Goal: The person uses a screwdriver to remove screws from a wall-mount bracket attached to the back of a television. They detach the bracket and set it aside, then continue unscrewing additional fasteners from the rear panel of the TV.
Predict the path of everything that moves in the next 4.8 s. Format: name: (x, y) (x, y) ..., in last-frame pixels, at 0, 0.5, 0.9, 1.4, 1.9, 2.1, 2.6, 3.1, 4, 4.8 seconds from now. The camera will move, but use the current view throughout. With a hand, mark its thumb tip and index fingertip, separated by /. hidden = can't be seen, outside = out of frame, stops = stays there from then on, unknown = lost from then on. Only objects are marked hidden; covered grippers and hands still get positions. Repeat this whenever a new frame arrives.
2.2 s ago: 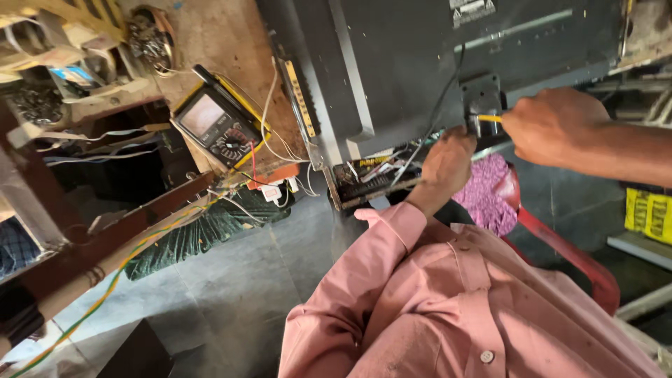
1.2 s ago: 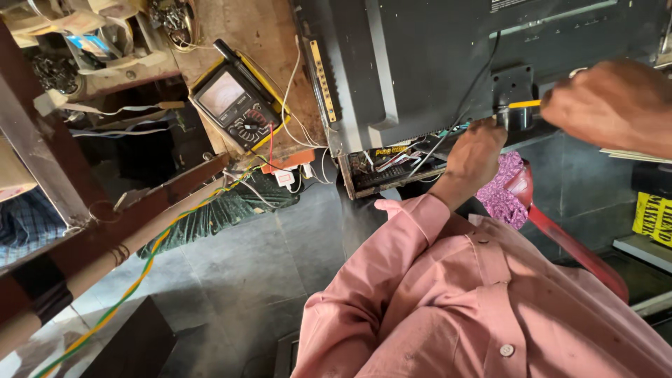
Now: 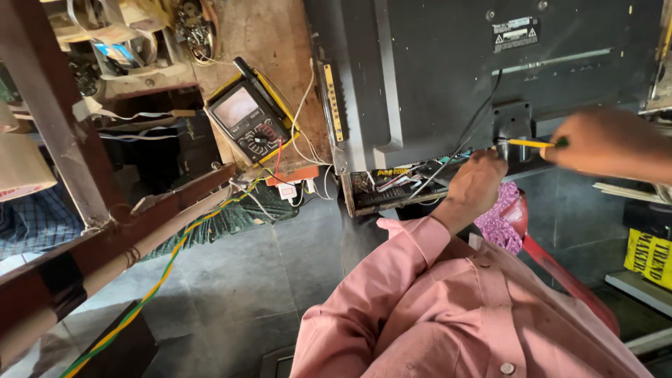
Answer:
yellow screwdriver with green handle: (540, 144) (538, 146) (531, 145) (528, 147) (528, 146) (533, 146) (538, 147) (540, 146) outside (669, 220)
black TV stand with mounting bracket: (517, 148) (517, 148) (517, 148) (517, 148) (517, 148) (517, 148) (517, 148) (517, 148) (517, 148) (570, 199)
left hand: (489, 180)/(499, 174) (487, 182)/(498, 172) (489, 183)/(499, 170) (486, 182)/(497, 175) (485, 182)/(498, 170) (485, 181)/(499, 171) (486, 180)/(498, 172) (489, 184)/(501, 174) (503, 200)/(513, 191) (550, 177)/(538, 184)
right hand: (560, 156)/(567, 156) (560, 164)/(567, 161) (557, 165)/(567, 162) (560, 170)/(568, 169) (560, 171)/(566, 169) (542, 160)/(546, 159) (550, 167)/(558, 163) (565, 161)/(572, 158) (638, 177)/(644, 198) (614, 213)/(630, 220)

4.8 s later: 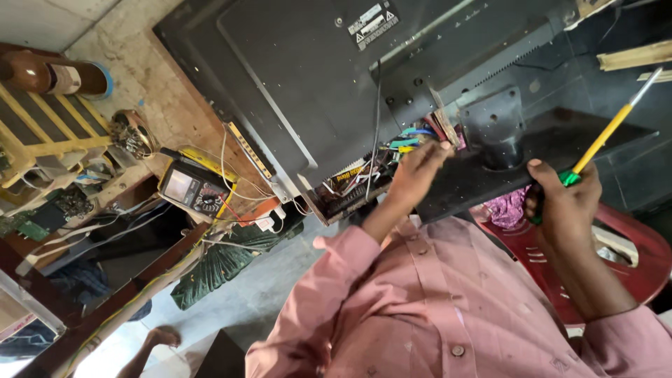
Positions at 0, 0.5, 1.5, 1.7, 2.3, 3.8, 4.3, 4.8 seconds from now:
yellow screwdriver with green handle: (591, 153) (573, 151) (579, 144) (577, 145) (607, 145) (522, 238) (667, 156) (622, 207)
black TV stand with mounting bracket: (504, 153) (490, 155) (490, 162) (489, 163) (532, 138) (534, 166) (549, 150) (521, 197)
small dark screws: hidden hidden hidden hidden hidden hidden (415, 138) (417, 158)
left hand: (451, 150)/(454, 155) (446, 138)/(452, 148) (421, 131)/(433, 129) (428, 127)/(438, 120) (426, 105)/(439, 111) (458, 138)/(472, 150) (399, 103)/(441, 108) (403, 126)/(442, 133)
right hand: (533, 162)/(556, 163) (519, 163)/(545, 165) (527, 163)/(547, 158) (528, 161)/(548, 159) (537, 156)/(583, 144) (513, 232)/(534, 213) (590, 171)/(625, 163) (564, 214)/(584, 206)

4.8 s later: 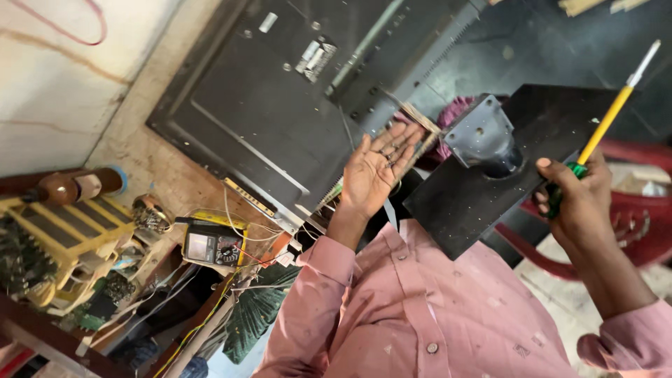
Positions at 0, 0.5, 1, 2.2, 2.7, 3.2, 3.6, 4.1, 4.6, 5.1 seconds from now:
yellow screwdriver with green handle: (595, 139) (654, 190) outside outside outside outside outside outside outside outside
black TV stand with mounting bracket: (504, 161) (549, 191) (634, 235) outside outside outside outside outside outside hidden
small dark screws: (390, 156) (475, 162) (596, 207) (652, 290) hidden hidden hidden outside outside hidden
left hand: (366, 133)/(404, 127) (448, 128)/(495, 129) (570, 166)/(615, 170) (645, 293)/(649, 291) outside outside outside outside (666, 305)/(661, 304) (560, 242)/(593, 236)
right hand: (544, 164)/(561, 149) (594, 205)/(611, 192) outside outside outside outside outside outside outside outside

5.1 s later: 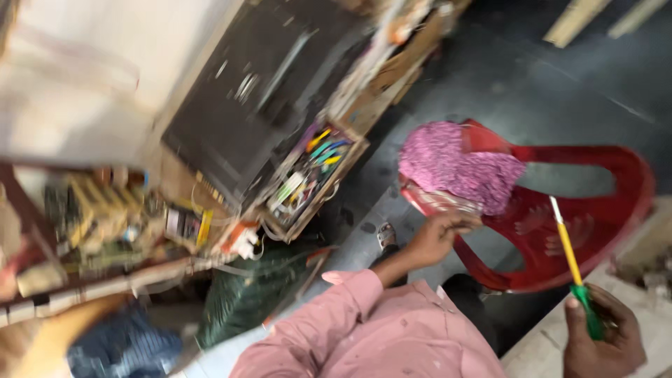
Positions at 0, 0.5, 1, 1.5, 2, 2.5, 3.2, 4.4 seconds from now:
yellow screwdriver with green handle: (573, 268) (374, 155) (320, 69) (233, 58) (228, 63) (219, 74) (217, 72) (224, 73)
left hand: (450, 229)/(475, 219) (313, 198)/(297, 187) (352, 155)/(335, 143) (269, 121)/(254, 97) (262, 111)/(242, 78) (256, 107)/(237, 80) (258, 84)/(252, 81) (256, 78)/(252, 72)
right hand: (572, 303)/(590, 302) (390, 169)/(398, 161) (330, 70)/(341, 56) (242, 57)/(237, 47) (235, 62)/(231, 53) (226, 76)/(218, 67) (224, 68)/(217, 62) (232, 65)/(227, 68)

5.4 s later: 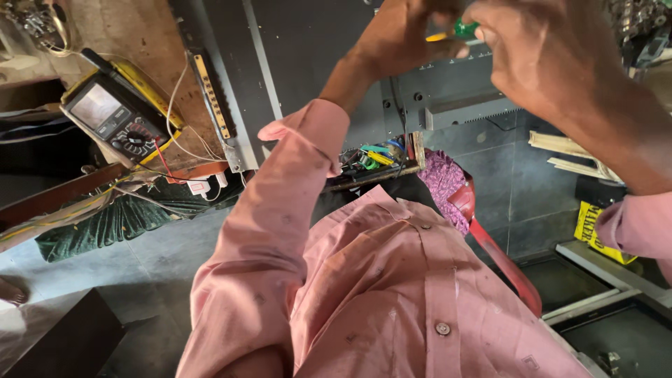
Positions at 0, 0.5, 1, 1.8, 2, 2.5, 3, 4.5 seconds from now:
yellow screwdriver with green handle: (457, 30) (459, 28) (465, 21) (520, 14) outside outside outside outside
left hand: (456, 46)/(453, 17) (454, 46)/(455, 25) (450, 56)/(439, 25) (399, 56)/(398, 49) (403, 56)/(400, 49) (417, 32)/(408, 36) (559, 21)/outside (568, 18)/outside
right hand: (483, 41)/(493, 32) (479, 50)/(496, 31) (472, 45)/(500, 20) (526, 33)/(541, 11) (651, 4)/outside (663, 7)/outside outside outside

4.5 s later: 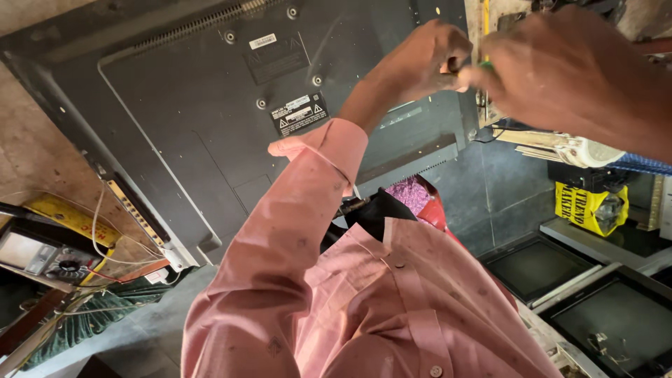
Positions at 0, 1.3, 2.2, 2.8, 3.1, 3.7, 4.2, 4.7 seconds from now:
yellow screwdriver with green handle: (483, 67) (497, 62) (470, 106) (450, 97) (452, 101) (445, 104) (430, 105) (424, 108)
left hand: (460, 87)/(455, 65) (423, 87)/(430, 70) (400, 68)/(398, 65) (418, 96)/(415, 93) (425, 96)/(417, 95) (416, 100)/(425, 95) (437, 108)/(440, 98) (430, 112)/(431, 90)
right hand: (478, 90)/(491, 66) (508, 76)/(511, 47) (485, 115)/(490, 103) (466, 99)/(479, 91) (469, 107)/(484, 98) (452, 106)/(460, 111) (466, 129)/(473, 124) (468, 138)/(452, 108)

